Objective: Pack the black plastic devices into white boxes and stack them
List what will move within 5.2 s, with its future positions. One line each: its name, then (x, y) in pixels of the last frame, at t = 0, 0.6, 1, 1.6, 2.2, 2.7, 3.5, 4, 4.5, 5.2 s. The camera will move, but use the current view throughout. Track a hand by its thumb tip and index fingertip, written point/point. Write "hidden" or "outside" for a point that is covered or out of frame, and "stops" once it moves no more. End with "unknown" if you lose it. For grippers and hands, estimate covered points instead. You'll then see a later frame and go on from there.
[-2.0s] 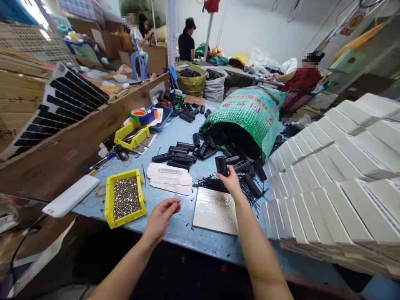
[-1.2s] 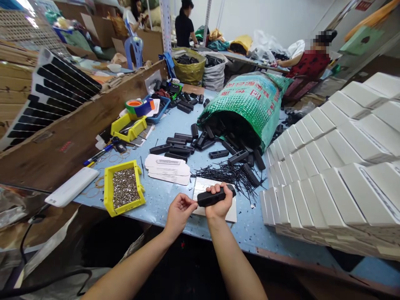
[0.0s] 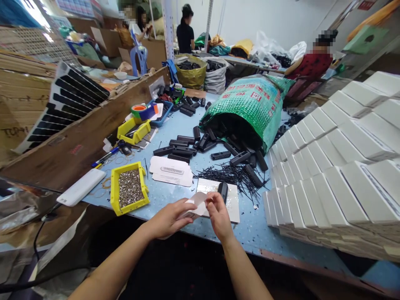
black plastic device: (223, 193) (223, 187) (208, 192) (170, 198) hidden hidden hidden hidden hidden hidden
white cardboard box: (198, 204) (176, 220) (182, 197) (168, 199) (177, 196) (185, 197) (188, 199) hidden hidden hidden
black plastic device: (221, 155) (221, 155) (221, 155) (221, 155) (221, 155) (221, 155) (221, 155) (221, 155) (221, 155) (207, 189)
left hand: (190, 221)/(195, 207) (187, 205)/(180, 184) (174, 191)/(181, 192) (176, 206)/(167, 188) (183, 203)/(175, 182) (189, 206)/(181, 183) (192, 200)/(180, 179) unknown
right hand: (204, 204)/(199, 201) (213, 208)/(201, 198) (206, 196)/(216, 185) (197, 173)/(195, 175) (195, 177)/(193, 179) (196, 186)/(196, 183) (180, 221)/(191, 188) unknown

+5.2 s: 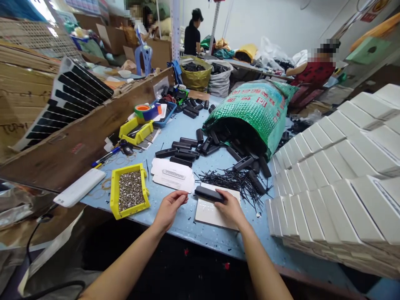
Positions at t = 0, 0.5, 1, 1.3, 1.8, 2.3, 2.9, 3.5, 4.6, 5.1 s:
black plastic device: (209, 195) (228, 204) (218, 211) (224, 205) (227, 206) (227, 206) (219, 203) (181, 203) hidden hidden
white cardboard box: (173, 174) (173, 174) (174, 174) (176, 174) (187, 219) (192, 225) (187, 202) (181, 204) (190, 206) (255, 228)
left hand: (187, 196)/(187, 193) (206, 211)/(197, 204) (178, 191)/(183, 178) (173, 184)/(177, 179) (191, 234)/(190, 197) (202, 230)/(195, 189) (178, 194)/(184, 196) (187, 214)/(180, 194) (194, 213)/(186, 184) (179, 202)/(172, 178)
right hand: (216, 201)/(215, 189) (239, 196)/(237, 198) (216, 203)/(218, 204) (224, 192)/(232, 186) (196, 224)/(200, 226) (202, 216)/(194, 205) (219, 205)/(227, 196) (219, 166)/(218, 167) (192, 202)/(187, 195) (243, 251)/(260, 214)

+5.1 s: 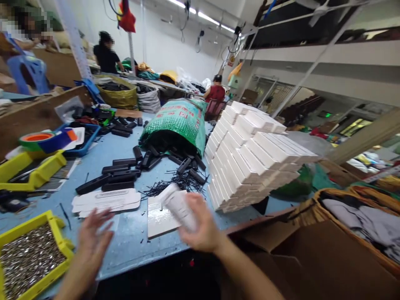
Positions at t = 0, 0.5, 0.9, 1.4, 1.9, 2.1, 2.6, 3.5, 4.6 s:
black plastic device: (184, 166) (184, 166) (181, 167) (179, 174) (170, 201) (167, 203) (169, 210) (191, 201) (188, 210)
right hand: (183, 233)/(184, 197) (269, 137)/(279, 126) (183, 166)/(176, 165) (179, 174)/(174, 170) (174, 188)/(176, 190) (170, 191)/(172, 195) (169, 198)/(173, 200) (190, 191)/(193, 191) (190, 199)/(193, 198)

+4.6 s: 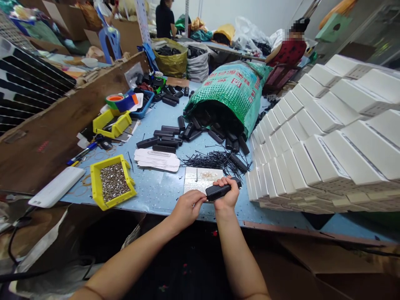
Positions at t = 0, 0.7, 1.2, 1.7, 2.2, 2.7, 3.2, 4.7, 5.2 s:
black plastic device: (222, 189) (222, 191) (221, 191) (223, 191) (223, 190) (222, 191) (223, 181) (224, 190) (221, 191)
left hand: (205, 198)/(207, 201) (203, 197)/(204, 201) (202, 197)/(205, 201) (204, 198)/(205, 202) (204, 199)/(205, 199) (204, 197)/(205, 200) (192, 200)/(195, 192) (206, 199)/(209, 202) (204, 199)/(205, 202)

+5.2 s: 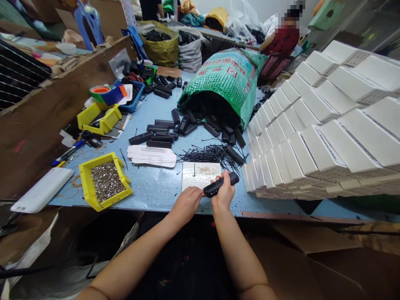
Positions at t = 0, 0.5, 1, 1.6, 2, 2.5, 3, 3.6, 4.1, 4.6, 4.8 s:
black plastic device: (221, 184) (221, 183) (220, 184) (212, 182) (223, 178) (225, 184) (223, 183) (223, 175) (213, 180) (194, 190) (182, 198)
left hand: (204, 194)/(204, 196) (203, 190)/(204, 193) (202, 194)/(203, 194) (191, 198)/(192, 195) (197, 195)/(199, 195) (206, 195)/(209, 200) (203, 193)/(207, 197) (188, 192)/(188, 191) (186, 193)/(186, 193) (198, 205)/(195, 184) (190, 205)/(186, 186)
right hand: (226, 171)/(226, 175) (224, 171)/(228, 174) (220, 175)/(226, 176) (205, 180)/(207, 178) (225, 174)/(224, 173) (229, 180)/(228, 177) (226, 177)/(227, 177) (220, 171)/(222, 170) (213, 174)/(215, 174) (200, 177)/(195, 179) (186, 181)/(181, 185)

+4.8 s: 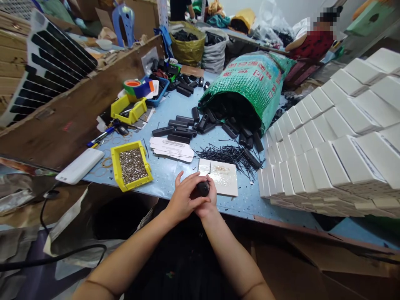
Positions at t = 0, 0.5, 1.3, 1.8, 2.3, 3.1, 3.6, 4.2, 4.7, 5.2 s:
black plastic device: (201, 190) (175, 192) (174, 190) (156, 182) (202, 226) (196, 228) (194, 225) (191, 217) (189, 214) (190, 214)
pale green scissors: hidden hidden hidden (170, 143) (218, 205) (231, 248) (228, 239) (217, 212) (221, 223) (220, 227)
left hand: (209, 198)/(207, 180) (186, 202)/(183, 182) (178, 196)/(172, 187) (165, 186)/(162, 179) (208, 234)/(208, 224) (205, 241)/(206, 226) (202, 237)/(203, 224) (199, 221)/(195, 211) (197, 221)/(195, 211) (197, 217)/(193, 209)
right hand: (205, 175)/(201, 178) (181, 173)/(168, 183) (128, 107)/(131, 106) (175, 142)/(174, 143) (222, 206)/(218, 196) (233, 241)/(217, 232) (222, 232)/(210, 226) (211, 218)/(208, 221) (212, 224)/(206, 219) (206, 217)/(201, 218)

